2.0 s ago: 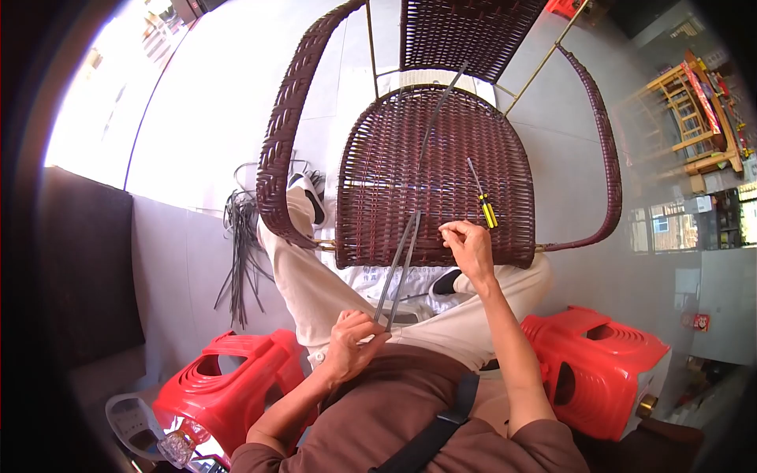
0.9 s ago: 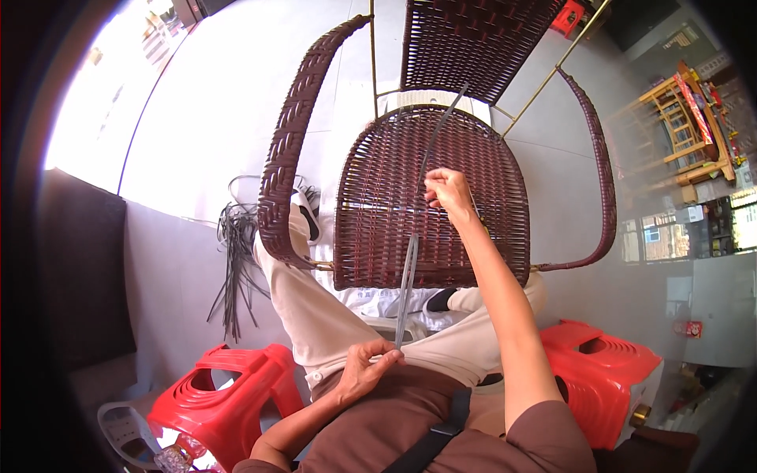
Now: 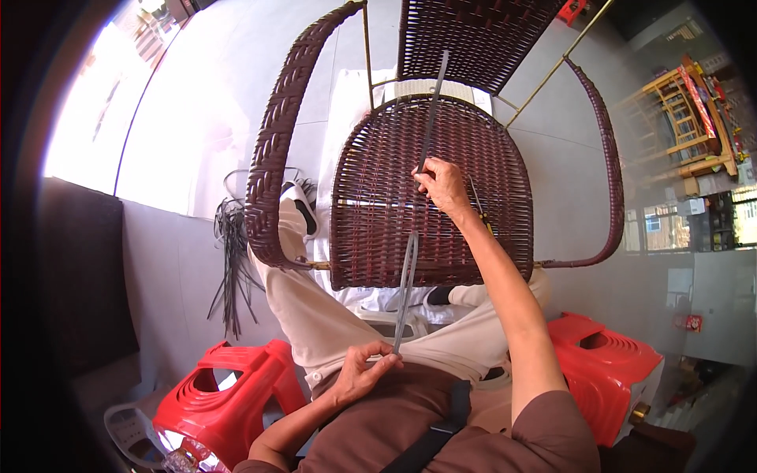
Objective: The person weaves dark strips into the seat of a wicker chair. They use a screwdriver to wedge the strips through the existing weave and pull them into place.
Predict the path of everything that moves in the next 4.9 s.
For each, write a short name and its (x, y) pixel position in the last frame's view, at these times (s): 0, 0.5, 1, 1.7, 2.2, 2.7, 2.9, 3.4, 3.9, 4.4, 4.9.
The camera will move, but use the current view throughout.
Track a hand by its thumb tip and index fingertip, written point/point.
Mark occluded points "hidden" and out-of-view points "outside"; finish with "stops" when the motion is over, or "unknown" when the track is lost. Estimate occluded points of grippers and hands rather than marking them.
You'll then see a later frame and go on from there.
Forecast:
dark gray weaving strip: (414, 234) (424, 143) (429, 141) (421, 172) (417, 154) (424, 149) (429, 147) (438, 147) (436, 152) (428, 153) (415, 148)
left hand: (394, 356)/(398, 361) (400, 306)/(404, 310) (413, 275)/(416, 280) (408, 271)/(408, 271) (414, 254)/(413, 261) (419, 239)/(414, 244) (417, 241)/(412, 244) (417, 237)/(412, 238) (414, 234)/(409, 236) stops
right hand: (416, 175)/(415, 173) (429, 89)/(430, 96) (448, 143)/(448, 142) (420, 175)/(423, 177) (416, 139)/(417, 144) (423, 138)/(420, 141) (429, 143)/(425, 145) (438, 141)/(436, 144) (435, 149)/(430, 154) (427, 148)/(421, 154) (413, 134)/(409, 139)

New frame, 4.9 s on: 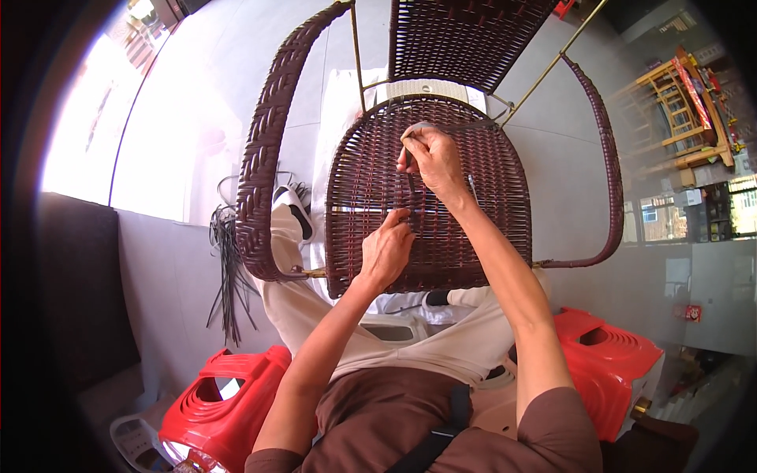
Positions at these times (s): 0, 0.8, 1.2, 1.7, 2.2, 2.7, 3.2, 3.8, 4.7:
dark gray weaving strip: (408, 151) (420, 135) (425, 112) (420, 96) (431, 135) (422, 171) (418, 158) (422, 152) (415, 142)
left hand: (411, 237)/(408, 236) (416, 250)/(408, 253) (411, 248)/(404, 253) (409, 239)/(402, 242) (407, 243)/(402, 244) (405, 245)/(401, 242) (412, 237)/(400, 242) (406, 237)/(401, 238) (404, 255)/(407, 239)
right hand: (406, 137)/(402, 142) (417, 120)/(414, 126) (417, 95)/(414, 100) (412, 76)/(408, 81) (418, 140)/(417, 142) (409, 180)/(409, 182) (404, 165)/(407, 168) (412, 153)/(416, 157) (403, 144)/(405, 148)

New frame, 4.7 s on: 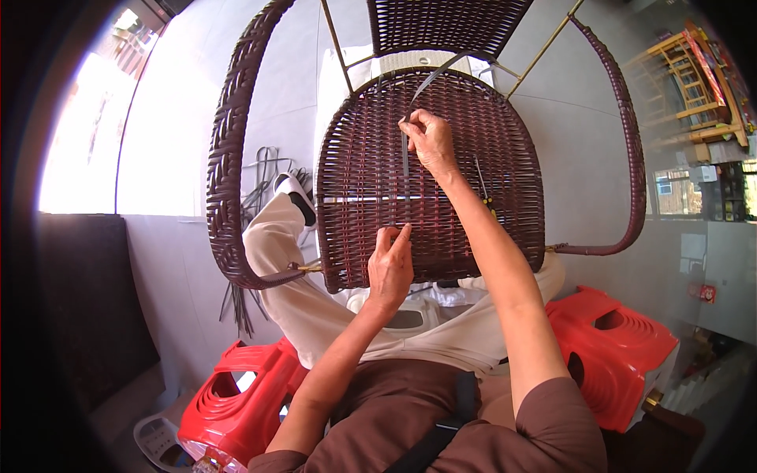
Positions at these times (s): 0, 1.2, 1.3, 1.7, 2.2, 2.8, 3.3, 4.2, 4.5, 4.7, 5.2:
dark brown wicker chair: (428, 156) (428, 156) (428, 156) (428, 156) (428, 156) (440, 169) (449, 190) (434, 169) stops
dark gray weaving strip: (405, 123) (411, 143) (413, 180) (426, 324) (445, 327) (445, 327) (445, 327) (420, 250) (372, 106) outside (405, 179)
yellow and black screwdriver: (487, 201) (487, 201) (487, 201) (487, 201) (487, 201) (487, 201) (487, 201) (496, 222) (495, 226) (495, 226) (508, 246)
left hand: (406, 243)/(408, 226) (389, 211)/(385, 187) (385, 207)/(381, 188) (382, 204)/(384, 193) (347, 305)/(355, 287) (230, 219)/(245, 231) (205, 258)/(220, 283) (405, 196)/(410, 183) (402, 124)/(402, 122) outside (410, 221)/(419, 255)
right hand: (398, 123)/(401, 128) (410, 130)/(409, 141) (414, 160)/(413, 173) (415, 274)/(415, 272) (478, 363)/(485, 322) (623, 211)/(624, 210) (661, 233)/(648, 247) (478, 228)/(507, 205) (485, 232)/(506, 209) (483, 232)/(502, 211) (464, 244)/(461, 225)

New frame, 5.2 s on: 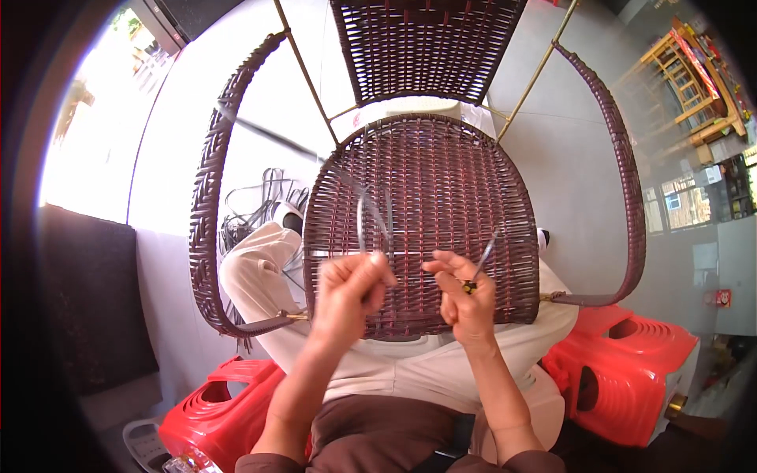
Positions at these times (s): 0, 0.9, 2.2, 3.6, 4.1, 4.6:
dark gray weaving strip: (367, 219) (392, 278) (428, 338) (373, 367) (378, 368) (379, 370)
yellow and black screwdriver: (475, 274) (423, 287) (501, 222) (419, 248) (417, 257) (417, 264)
left hand: (377, 254)/(387, 284) (391, 297)/(403, 313) (368, 376)/(372, 368) (390, 240)/(390, 240) (384, 239)/(387, 249) (393, 238)/(395, 250)
right hand: (439, 274)/(437, 256) (405, 278)/(394, 281) (492, 196)/(490, 200) (394, 248)/(401, 243) (424, 266)/(422, 242) (423, 265)/(414, 249)

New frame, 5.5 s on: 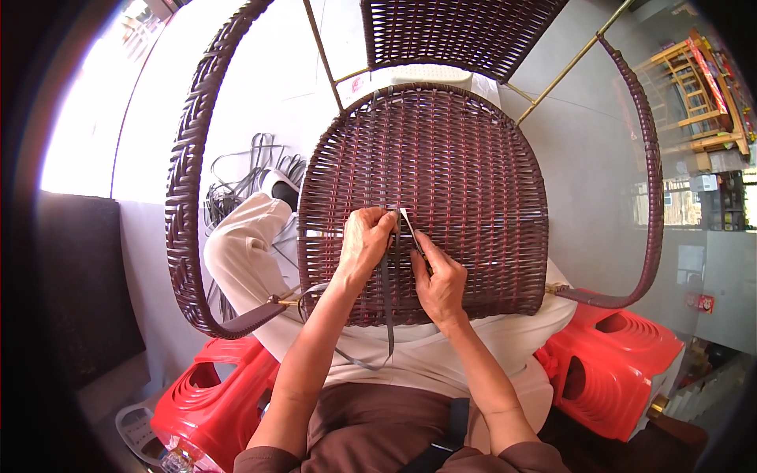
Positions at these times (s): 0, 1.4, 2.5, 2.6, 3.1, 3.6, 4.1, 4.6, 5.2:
yellow and black screwdriver: (420, 250) (419, 251) (434, 248) (431, 245) (429, 239) (424, 237) (424, 238) (429, 230) (426, 231)
left hand: (393, 214)/(393, 233) (400, 208)/(398, 224) (402, 213)/(395, 223) (402, 214)/(395, 224) (402, 214)/(395, 222) (395, 214)/(394, 221) (399, 214)/(390, 216) (400, 222)/(392, 200) (399, 224)/(396, 199)
right hand: (417, 255)/(420, 232) (416, 254)/(421, 232) (429, 250)/(431, 232) (426, 245)/(427, 228) (425, 243)/(427, 226) (427, 247)/(426, 225) (427, 248)/(428, 228) (433, 240)/(433, 224) (429, 240)/(429, 220)

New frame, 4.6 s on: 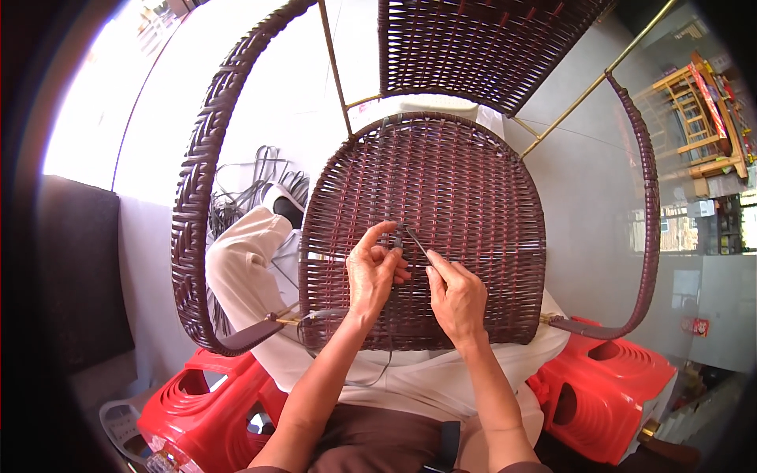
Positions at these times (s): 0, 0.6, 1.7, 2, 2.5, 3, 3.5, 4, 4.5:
right hand: (433, 269)/(433, 253) (428, 269)/(429, 249) (429, 269)/(431, 253) (432, 259)/(434, 245) (426, 262)/(428, 243) (422, 264)/(428, 244) (423, 264)/(427, 243) (432, 259)/(434, 243) (427, 248)/(428, 235)

